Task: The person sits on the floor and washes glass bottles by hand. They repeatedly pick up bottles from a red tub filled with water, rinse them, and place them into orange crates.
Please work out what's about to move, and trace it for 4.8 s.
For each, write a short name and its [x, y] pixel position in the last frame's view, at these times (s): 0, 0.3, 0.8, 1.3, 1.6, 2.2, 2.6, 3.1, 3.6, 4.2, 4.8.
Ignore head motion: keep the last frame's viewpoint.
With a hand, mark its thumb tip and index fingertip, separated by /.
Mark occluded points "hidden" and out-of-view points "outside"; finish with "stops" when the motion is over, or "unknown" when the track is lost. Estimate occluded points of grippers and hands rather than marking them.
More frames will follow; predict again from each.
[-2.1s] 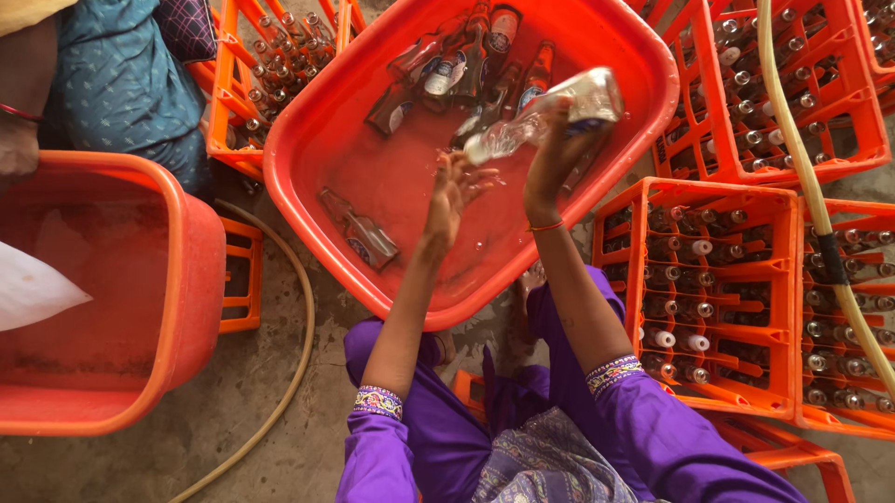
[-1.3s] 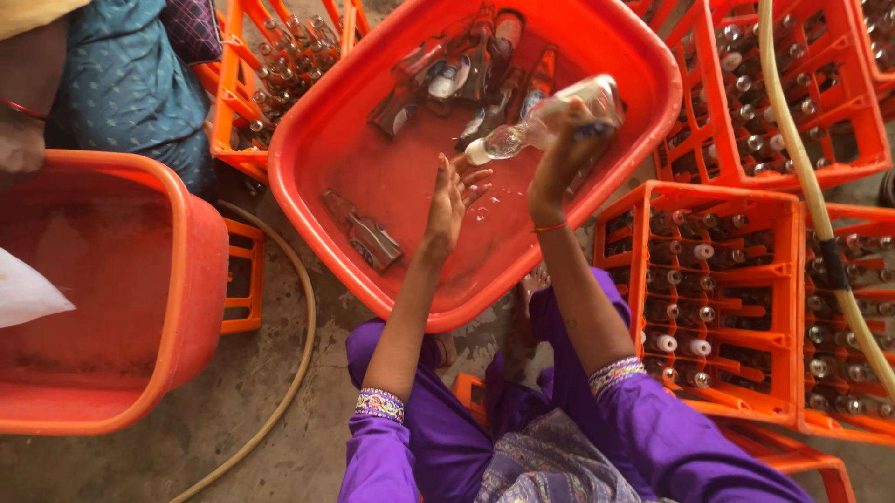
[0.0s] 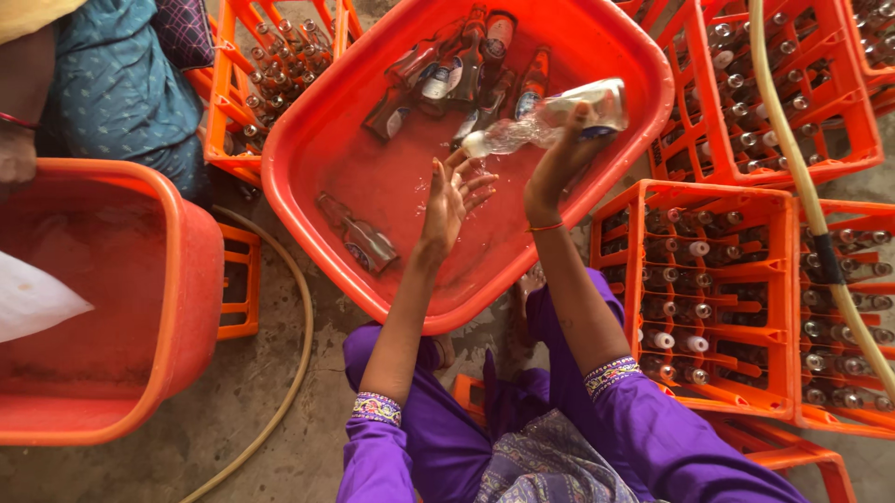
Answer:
clear glass bottle with white cap: [554, 119] [558, 115] [548, 122] [536, 122] [534, 121] [538, 128] [539, 125] [549, 125] [557, 122] [587, 113] [573, 88]
left hand: [435, 165]/[470, 149] [438, 164]/[473, 153] [434, 165]/[463, 157] [437, 165]/[470, 160] [437, 162]/[473, 154] [442, 165]/[478, 159] [440, 169]/[475, 159] [443, 166]/[483, 159] [437, 166]/[469, 157] [461, 164]/[493, 153] [484, 162]/[491, 145]
right hand: [575, 106]/[596, 100] [572, 106]/[600, 100] [551, 117]/[593, 106] [557, 112]/[600, 102] [555, 114]/[596, 97] [558, 118]/[595, 101] [565, 114]/[594, 100] [584, 112]/[602, 100] [570, 111]/[608, 97] [600, 102]/[622, 90] [570, 66]/[610, 48]

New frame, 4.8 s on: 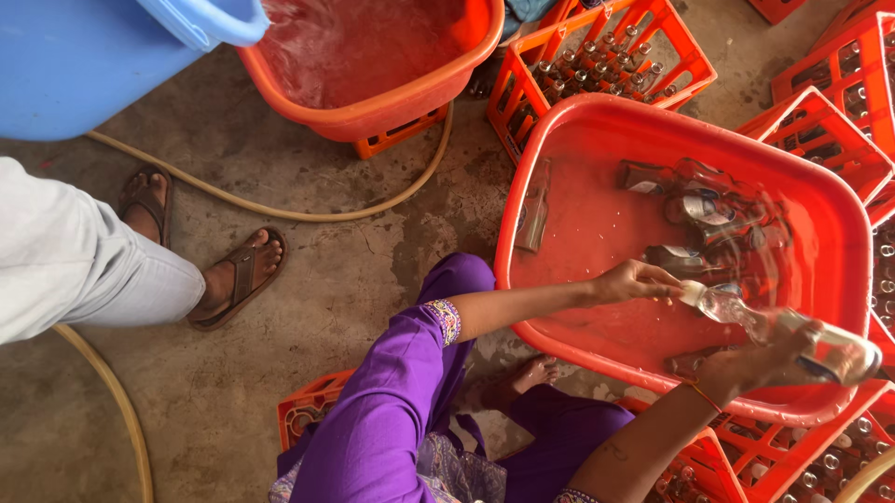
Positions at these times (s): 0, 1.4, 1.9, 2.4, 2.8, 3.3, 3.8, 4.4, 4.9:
clear glass bottle with white cap: [786, 331] [787, 320] [787, 331] [785, 335] [767, 319] [761, 324] [779, 339] [781, 340] [788, 340]
left hand: [671, 293]/[683, 289] [655, 276]/[666, 277] [639, 283]/[642, 281] [640, 286]/[644, 287] [654, 277]/[658, 283] [667, 279]/[674, 278] [670, 287]/[685, 290] [670, 277]/[687, 280] [669, 276]/[686, 286]
right hand: [811, 319]/[842, 342] [797, 316]/[858, 352] [793, 321]/[850, 358] [800, 326]/[845, 354] [783, 314]/[828, 336] [798, 334]/[809, 335] [817, 348]/[834, 359] [837, 356]/[833, 359] [837, 356]/[840, 360]

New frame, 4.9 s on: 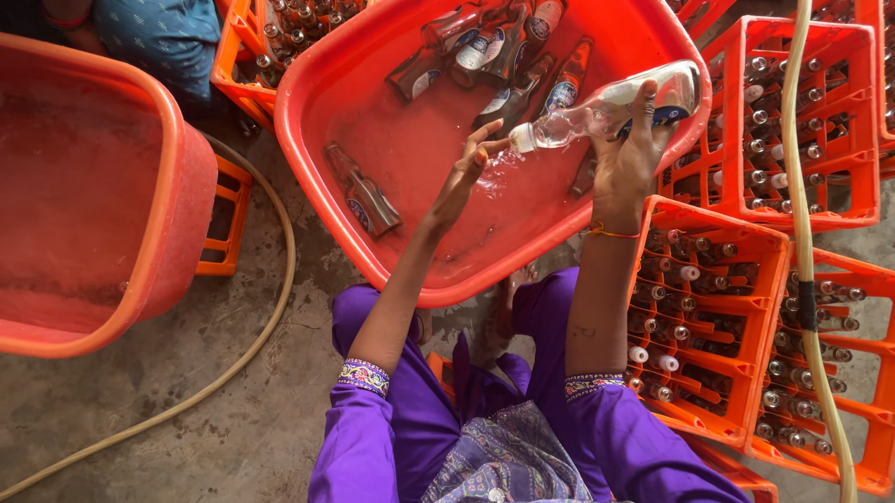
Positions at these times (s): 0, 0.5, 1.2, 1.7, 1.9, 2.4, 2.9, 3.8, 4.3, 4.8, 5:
clear glass bottle with white cap: [613, 108] [612, 106] [612, 109] [614, 107] [614, 108] [614, 108] [613, 108] [606, 111] [679, 124] [711, 305] [724, 305]
left hand: [478, 154]/[509, 137] [475, 150]/[494, 119] [471, 148]/[497, 122] [474, 150]/[511, 140] [471, 150]/[512, 141] [471, 150]/[503, 127] [473, 152]/[509, 136] [502, 168]/[509, 142] [494, 189]/[495, 162] [458, 211]/[451, 192] [478, 203]/[469, 186]
right hand: [649, 93]/[662, 84] [648, 94]/[672, 85] [650, 94]/[671, 83] [651, 94]/[674, 83] [652, 93]/[669, 79] [654, 94]/[671, 80] [653, 96]/[668, 81] [637, 100]/[664, 80] [649, 168]/[672, 141] [714, 296]/[722, 292] [709, 289]/[709, 287]

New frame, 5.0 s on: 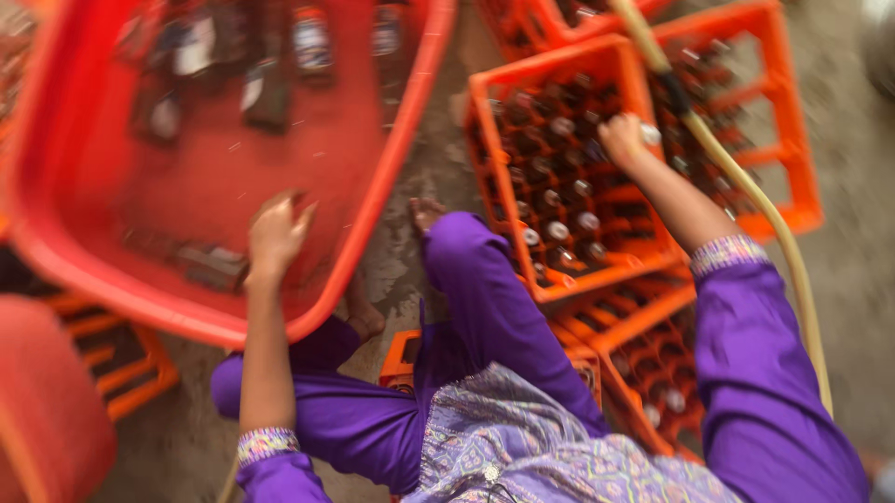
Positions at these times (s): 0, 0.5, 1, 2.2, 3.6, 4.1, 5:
clear glass bottle with white cap: [624, 137] [596, 156] [595, 157] [598, 139] stops
greenish glass bottle with blue label: [389, 59] [389, 59] [385, 69] [274, 123] [226, 100] [266, 41] [266, 46]
left hand: [311, 206]/[296, 193] [391, 115]/[376, 113] [399, 125]/[381, 124] [54, 122]/[138, 156] [273, 164]/[246, 152] [168, 165]/[220, 123] [151, 170]/[220, 132]
right hand: [602, 130]/[602, 128] [588, 144]/[593, 148] [588, 148]/[581, 140] [249, 168]/[257, 59] [223, 117]/[272, 30] [257, 24]/outside [252, 31]/outside

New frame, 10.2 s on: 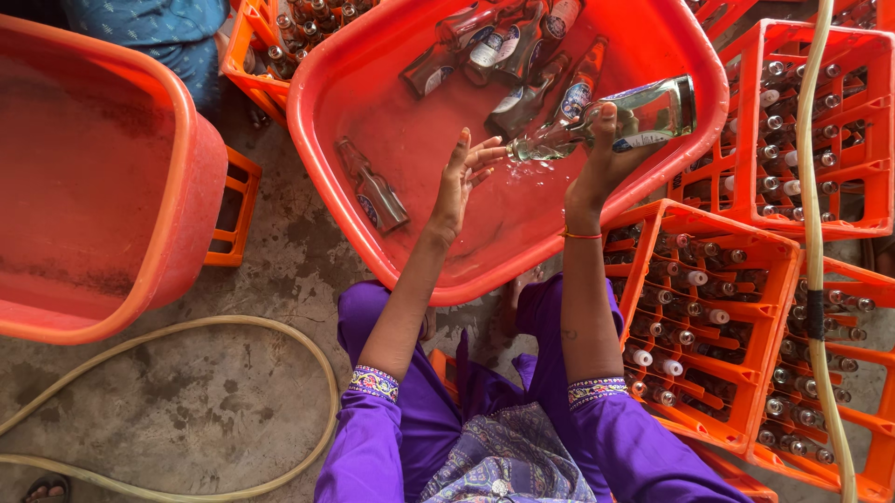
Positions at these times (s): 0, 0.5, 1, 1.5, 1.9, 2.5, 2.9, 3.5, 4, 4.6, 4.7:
left hand: [458, 138]/[504, 149] [458, 137]/[505, 150] [459, 138]/[506, 150] [460, 137]/[501, 144] [464, 138]/[498, 145] [468, 140]/[501, 152] [463, 142]/[499, 154] [468, 132]/[519, 156] [476, 132]/[516, 151] [507, 156]/[518, 156] [506, 160]/[522, 155]

